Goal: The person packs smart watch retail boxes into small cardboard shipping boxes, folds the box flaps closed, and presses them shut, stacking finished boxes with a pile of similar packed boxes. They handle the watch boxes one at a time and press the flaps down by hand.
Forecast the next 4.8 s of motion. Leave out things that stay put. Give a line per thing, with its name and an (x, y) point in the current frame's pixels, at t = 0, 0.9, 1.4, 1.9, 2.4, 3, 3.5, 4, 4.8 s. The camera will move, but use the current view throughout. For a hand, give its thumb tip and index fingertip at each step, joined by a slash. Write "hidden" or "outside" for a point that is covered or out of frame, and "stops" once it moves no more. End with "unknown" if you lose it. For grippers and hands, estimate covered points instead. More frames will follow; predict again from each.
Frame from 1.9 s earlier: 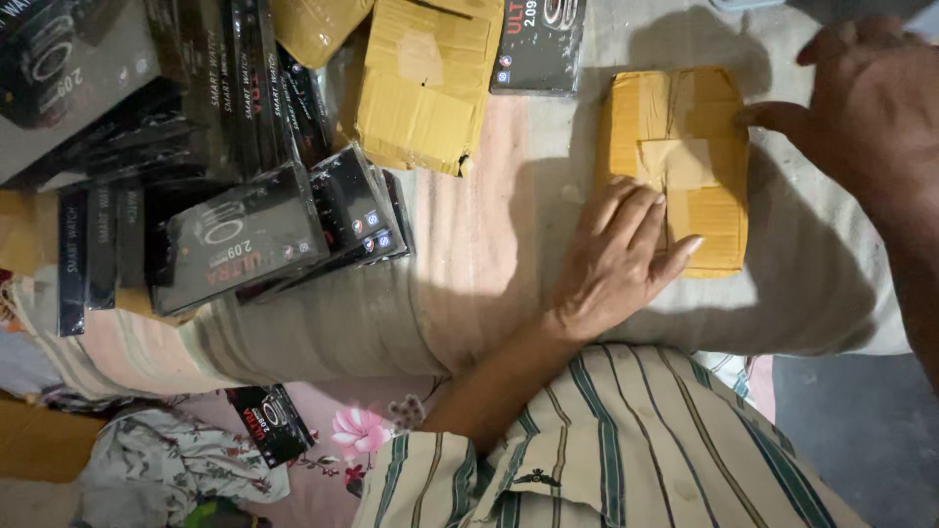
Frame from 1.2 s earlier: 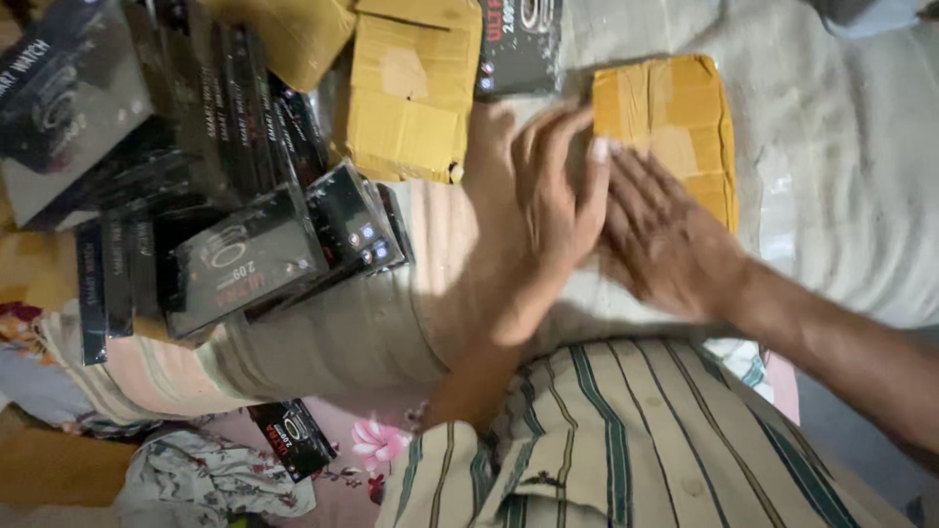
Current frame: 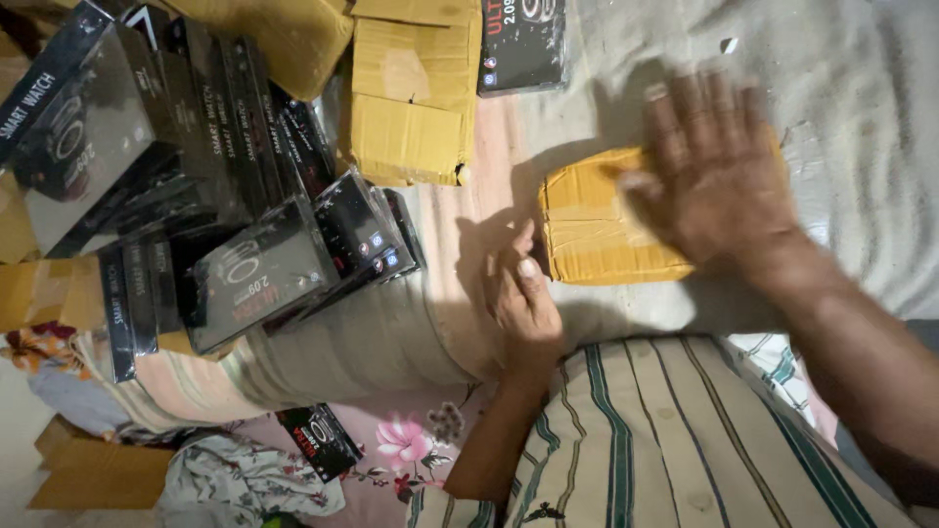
taped yellow cardboard box: (660, 208) (672, 229) (704, 268) (636, 246) (648, 243) (649, 253) (635, 223) (643, 179) (653, 199)
left hand: (525, 262)/(531, 224) (646, 236)/(554, 158) (646, 246)/(596, 179) (540, 309)/(522, 232) (573, 240)/(533, 194) (599, 205)/(554, 165) (598, 300)/(574, 212) (588, 164)/(557, 121) (618, 164)/(587, 121)
right hand: (617, 176)/(648, 80) (683, 190)/(741, 157) (637, 215)/(681, 183) (558, 250)/(577, 159) (668, 235)/(708, 144) (683, 249)/(706, 184) (607, 307)/(608, 193) (572, 216)/(573, 130) (633, 176)/(663, 116)

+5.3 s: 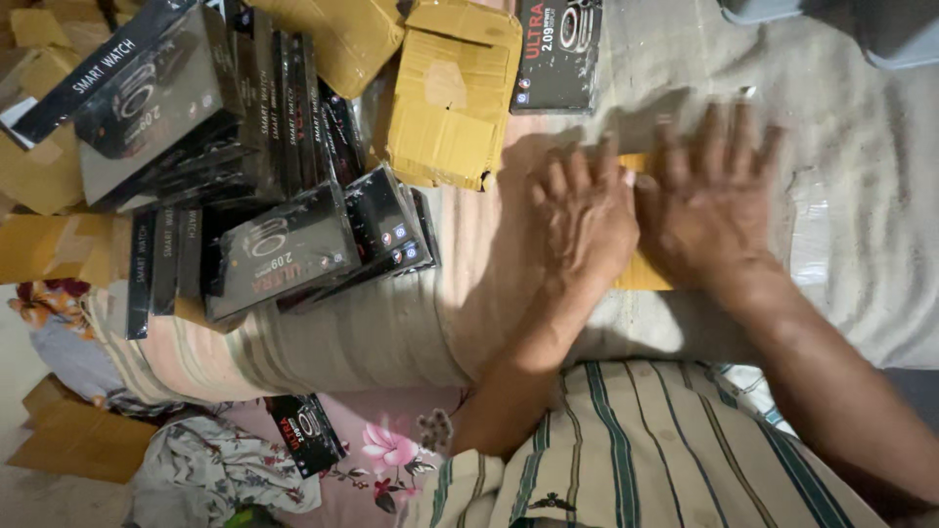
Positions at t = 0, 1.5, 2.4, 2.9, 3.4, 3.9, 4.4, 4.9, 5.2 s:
taped yellow cardboard box: (660, 220) (655, 229) (656, 231) (660, 227) (697, 254) (674, 256) (658, 251) (673, 209) (670, 208)
left hand: (625, 178)/(597, 135) (613, 235)/(603, 173) (621, 186)/(591, 156) (599, 211)/(541, 188) (603, 241)/(598, 225) (591, 222)/(579, 173) (611, 209)/(602, 172) (614, 184)/(595, 141) (616, 167)/(608, 157)
right hand: (647, 180)/(671, 116) (636, 234)/(649, 166) (634, 188)/(664, 147) (696, 203)/(784, 135) (759, 220)/(790, 179) (680, 234)/(699, 160) (672, 237)/(673, 170) (690, 176)/(718, 127) (643, 177)/(651, 150)

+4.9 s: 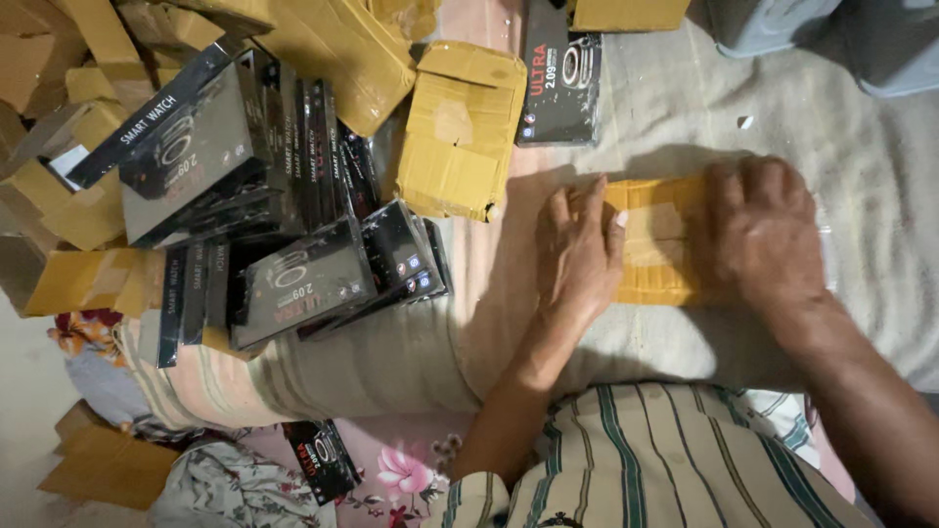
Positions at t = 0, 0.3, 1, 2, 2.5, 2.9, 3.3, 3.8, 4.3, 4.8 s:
taped yellow cardboard box: (678, 241) (675, 239) (676, 252) (670, 249) (688, 241) (384, 456) hidden hidden hidden hidden
yellow cardboard box with flaps: (631, 15) (631, 15) (631, 15) (631, 15) (631, 15) (631, 15) (631, 15) (674, 21) (660, 233) (661, 249)
left hand: (620, 218)/(599, 178) (621, 201)/(613, 192) (619, 212)/(601, 191) (621, 313)/(581, 207) (567, 297)/(548, 215) (596, 231)/(584, 210) (638, 69)/(590, 30) (646, 123)/(653, 113) (669, 371)/(684, 363) (693, 347)/(652, 319)
right hand: (692, 210)/(717, 163) (648, 210)/(654, 184) (657, 219)/(682, 180) (708, 258)/(756, 186) (778, 245)/(763, 216) (498, 434)/(464, 316) (682, 274)/(691, 219) (804, 264)/(855, 200) (692, 330)/(701, 201) (715, 324)/(735, 232)

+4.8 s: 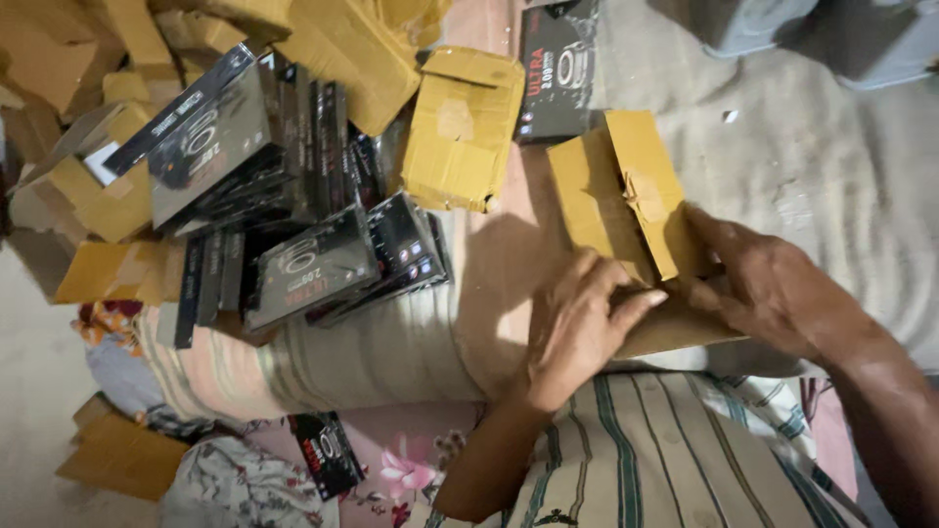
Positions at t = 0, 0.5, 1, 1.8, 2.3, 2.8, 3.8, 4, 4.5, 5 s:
yellow cardboard box with flaps: (631, 220) (673, 227) (574, 199) (623, 235) (588, 217) (569, 208) (628, 249) (624, 240) (643, 242) (677, 231)
black smart watch retail box: (558, 70) (558, 70) (558, 70) (558, 70) (530, 49) (572, 55) (670, 244) (658, 249) (658, 255) (703, 246)
left hand: (659, 307)/(623, 285) (691, 315)/(631, 240) (595, 305)/(557, 241) (592, 281)/(594, 252) (589, 312)/(570, 273) (537, 306)/(525, 255) (603, 330)/(559, 266) (605, 334)/(557, 267) (706, 325)/(663, 249) (677, 261)/(760, 187)
right hand: (679, 286)/(698, 203) (757, 255)/(744, 260) (667, 182)/(679, 125) (621, 146)/(604, 134) (526, 83)/outside (564, 49)/outside (724, 206)/(742, 160) (708, 249)/(741, 182) (758, 247)/(743, 208) (813, 221)/(818, 168)

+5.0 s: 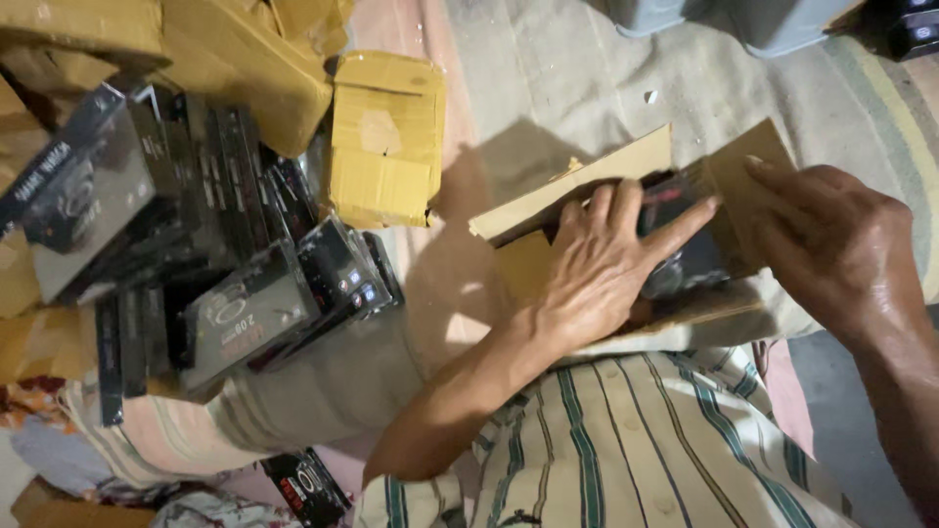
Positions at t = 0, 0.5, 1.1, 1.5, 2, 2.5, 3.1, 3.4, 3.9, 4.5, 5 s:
yellow cardboard box with flaps: (631, 246) (628, 238) (603, 258) (603, 249) (604, 205) (605, 210) (605, 194) (604, 183) stops
black smart watch retail box: (660, 242) (678, 233) (600, 249) (577, 229) (581, 223) (585, 217) hidden hidden hidden hidden hidden
left hand: (637, 269)/(708, 192) (660, 241)/(679, 209) (585, 301)/(554, 256) (551, 283)/(492, 250) (515, 151)/(488, 142) (547, 123)/(541, 116) (633, 198)/(599, 140) (632, 197)/(592, 149) (685, 70)/(661, 47) outside outside
right hand: (764, 221)/(763, 166) (770, 214)/(758, 155) (678, 308)/(675, 261) (689, 248)/(715, 196) (640, 309)/(667, 215) (640, 307)/(660, 226) (651, 287)/(678, 200) (757, 126)/(761, 89) outside outside outside

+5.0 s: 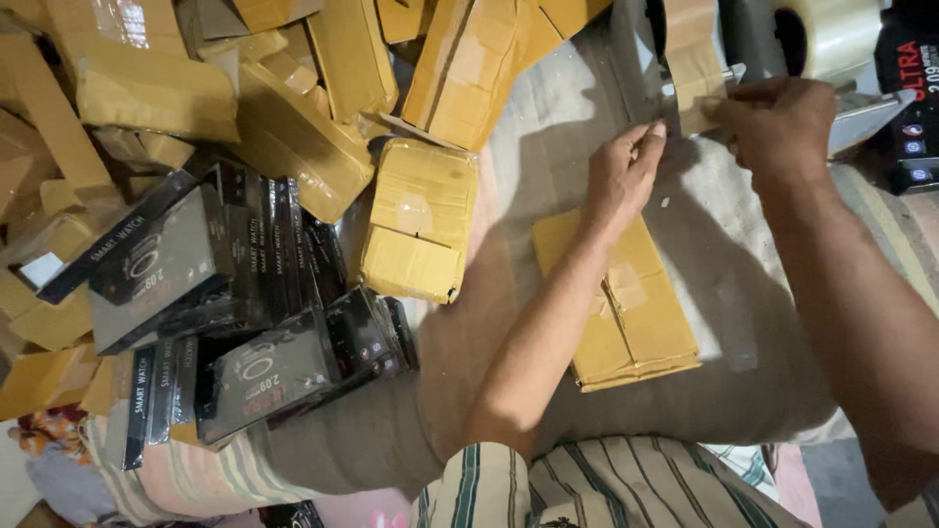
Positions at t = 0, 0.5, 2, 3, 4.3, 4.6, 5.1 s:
yellow cardboard box with flaps: (616, 298) (616, 298) (610, 303) (595, 319) (617, 314) (615, 306) (606, 305)
piece of brown tape: (700, 103) (701, 106) (604, 328) hidden hidden (603, 322) (598, 325)
left hand: (662, 124)/(663, 135) (663, 140)/(667, 133) (623, 434)/(604, 401) (498, 410)/(483, 379) (528, 371)/(492, 322) (527, 376)/(489, 323) (524, 317)/(501, 272)
right hand: (707, 104)/(724, 102) (708, 113)/(716, 125) (593, 317)/(630, 253) (533, 448)/(535, 355) (561, 300)/(593, 231) (501, 317)/(506, 253) (639, 307)/(655, 250)

